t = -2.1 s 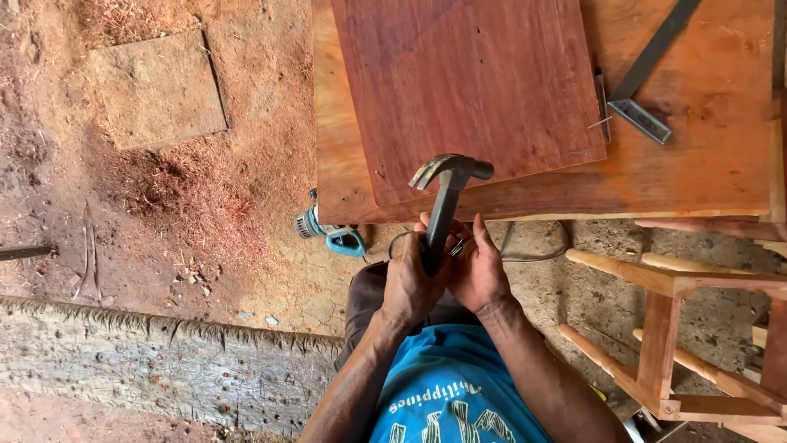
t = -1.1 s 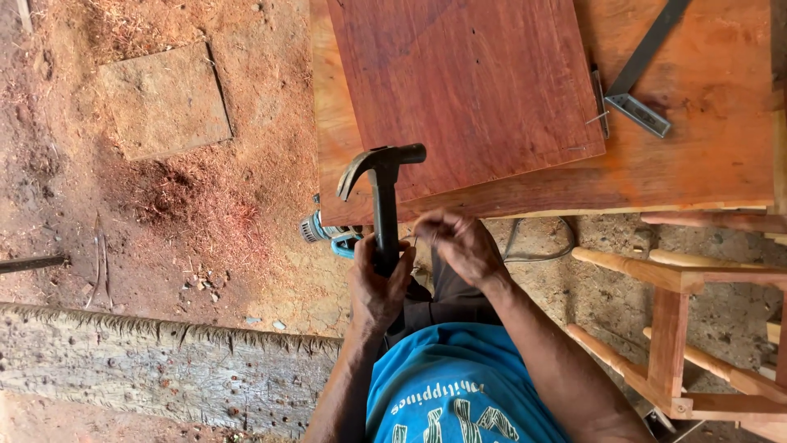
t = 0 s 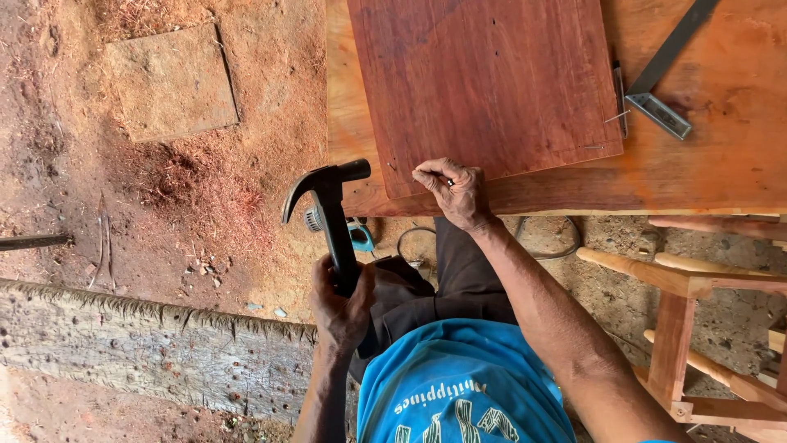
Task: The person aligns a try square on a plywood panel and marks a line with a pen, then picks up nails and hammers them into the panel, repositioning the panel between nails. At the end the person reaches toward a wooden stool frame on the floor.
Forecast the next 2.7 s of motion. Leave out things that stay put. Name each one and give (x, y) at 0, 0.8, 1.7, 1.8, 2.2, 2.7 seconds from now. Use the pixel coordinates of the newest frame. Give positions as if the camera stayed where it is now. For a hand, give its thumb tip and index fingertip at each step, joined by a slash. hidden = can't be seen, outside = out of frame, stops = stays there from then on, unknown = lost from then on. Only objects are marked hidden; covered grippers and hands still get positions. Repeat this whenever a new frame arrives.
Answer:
black claw hammer: (334, 228) (398, 232) (397, 231) (396, 227) (377, 222) (347, 191)
reddish square wooden panel: (483, 62) (483, 62) (483, 62) (483, 62) (483, 62) (485, 83)
left hand: (367, 272)/(349, 257) (387, 280)/(384, 244) (383, 273)/(385, 239) (382, 277)/(388, 238) (388, 260)/(381, 225) (389, 216)/(371, 210)
right hand: (419, 175)/(419, 171) (424, 182)/(419, 171) (423, 181)/(418, 171) (427, 182)/(421, 172) (424, 186)/(422, 177) (645, 153)/(661, 130)

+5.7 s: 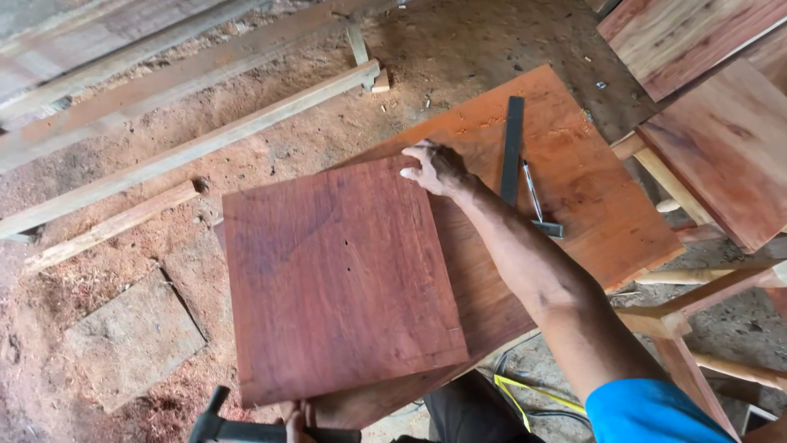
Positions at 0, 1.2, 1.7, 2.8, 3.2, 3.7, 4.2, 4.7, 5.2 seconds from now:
black claw hammer: (256, 432) (217, 397) (332, 373) (362, 369) (340, 397) (341, 391) (349, 382) (425, 334) (429, 330)
reddish square wooden panel: (341, 281) (340, 256) (321, 240) stops
left hand: (288, 424)/(277, 424) (262, 381)/(246, 387) (380, 407)/(362, 397) (404, 409)/(385, 412) (383, 428)/(365, 430) (382, 425)/(365, 425) (382, 425)/(355, 402) (402, 394)/(416, 341) (405, 393)/(420, 340)
right hand: (406, 174)/(409, 151) (448, 308)/(468, 309) (466, 309)/(411, 322) (442, 306)/(439, 300) (438, 293)/(435, 287) stops

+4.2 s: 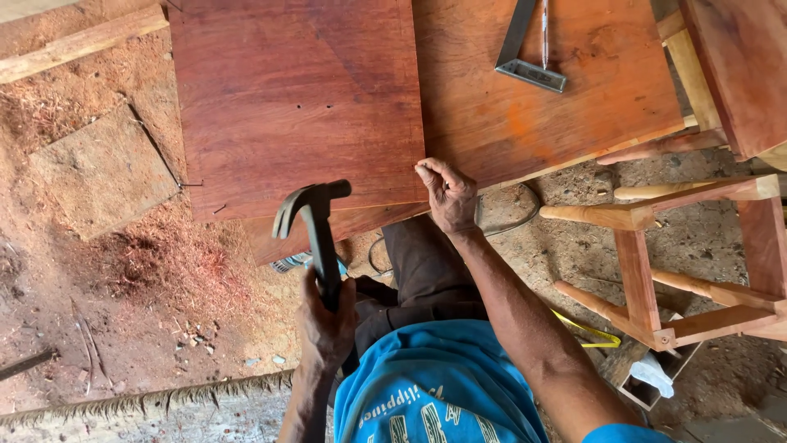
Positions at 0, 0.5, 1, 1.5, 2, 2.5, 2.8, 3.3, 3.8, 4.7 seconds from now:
black claw hammer: (321, 242) (405, 201) (409, 195) (404, 185) (336, 229) (310, 242) (303, 246) (306, 246) (304, 248) (375, 233)
steel nail: hidden hidden hidden hidden hidden (422, 174) (405, 182) (403, 180) (402, 180) hidden
left hand: (351, 284)/(325, 263) (374, 258)/(394, 205) (377, 256)/(397, 203) (386, 241)/(394, 192) (371, 273)/(358, 265) (343, 289)/(331, 278) (338, 289)/(328, 285) (340, 288)/(329, 285) (337, 290)/(327, 286) (370, 284)/(370, 244)
right hand: (420, 167)/(421, 160) (423, 172)/(420, 167) (422, 166)/(422, 166) (425, 169)/(424, 165) (439, 205)/(430, 191) (426, 176)/(426, 170) (410, 182)/(410, 174) (405, 182)/(407, 173) (404, 181)/(406, 173) (403, 190)/(404, 183)

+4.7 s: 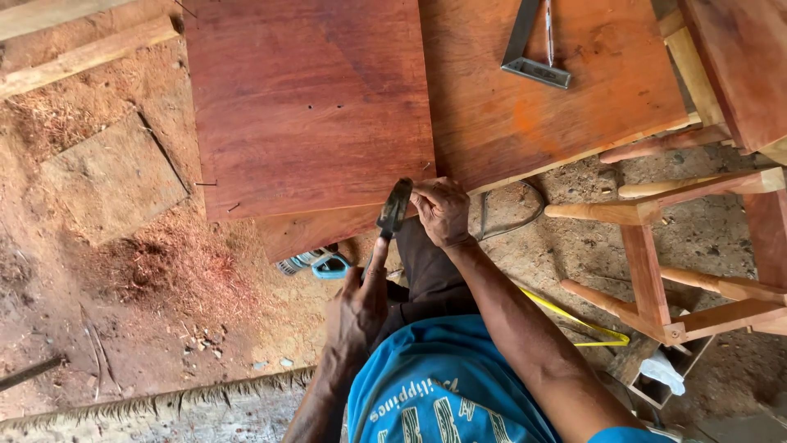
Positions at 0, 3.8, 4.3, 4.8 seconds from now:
wooden stool frame: (684, 255) (684, 255) (684, 255) (632, 311)
right hand: (410, 192)/(411, 185) (560, 338)/(559, 345) (622, 325)/(613, 337) (590, 373)/(587, 376)

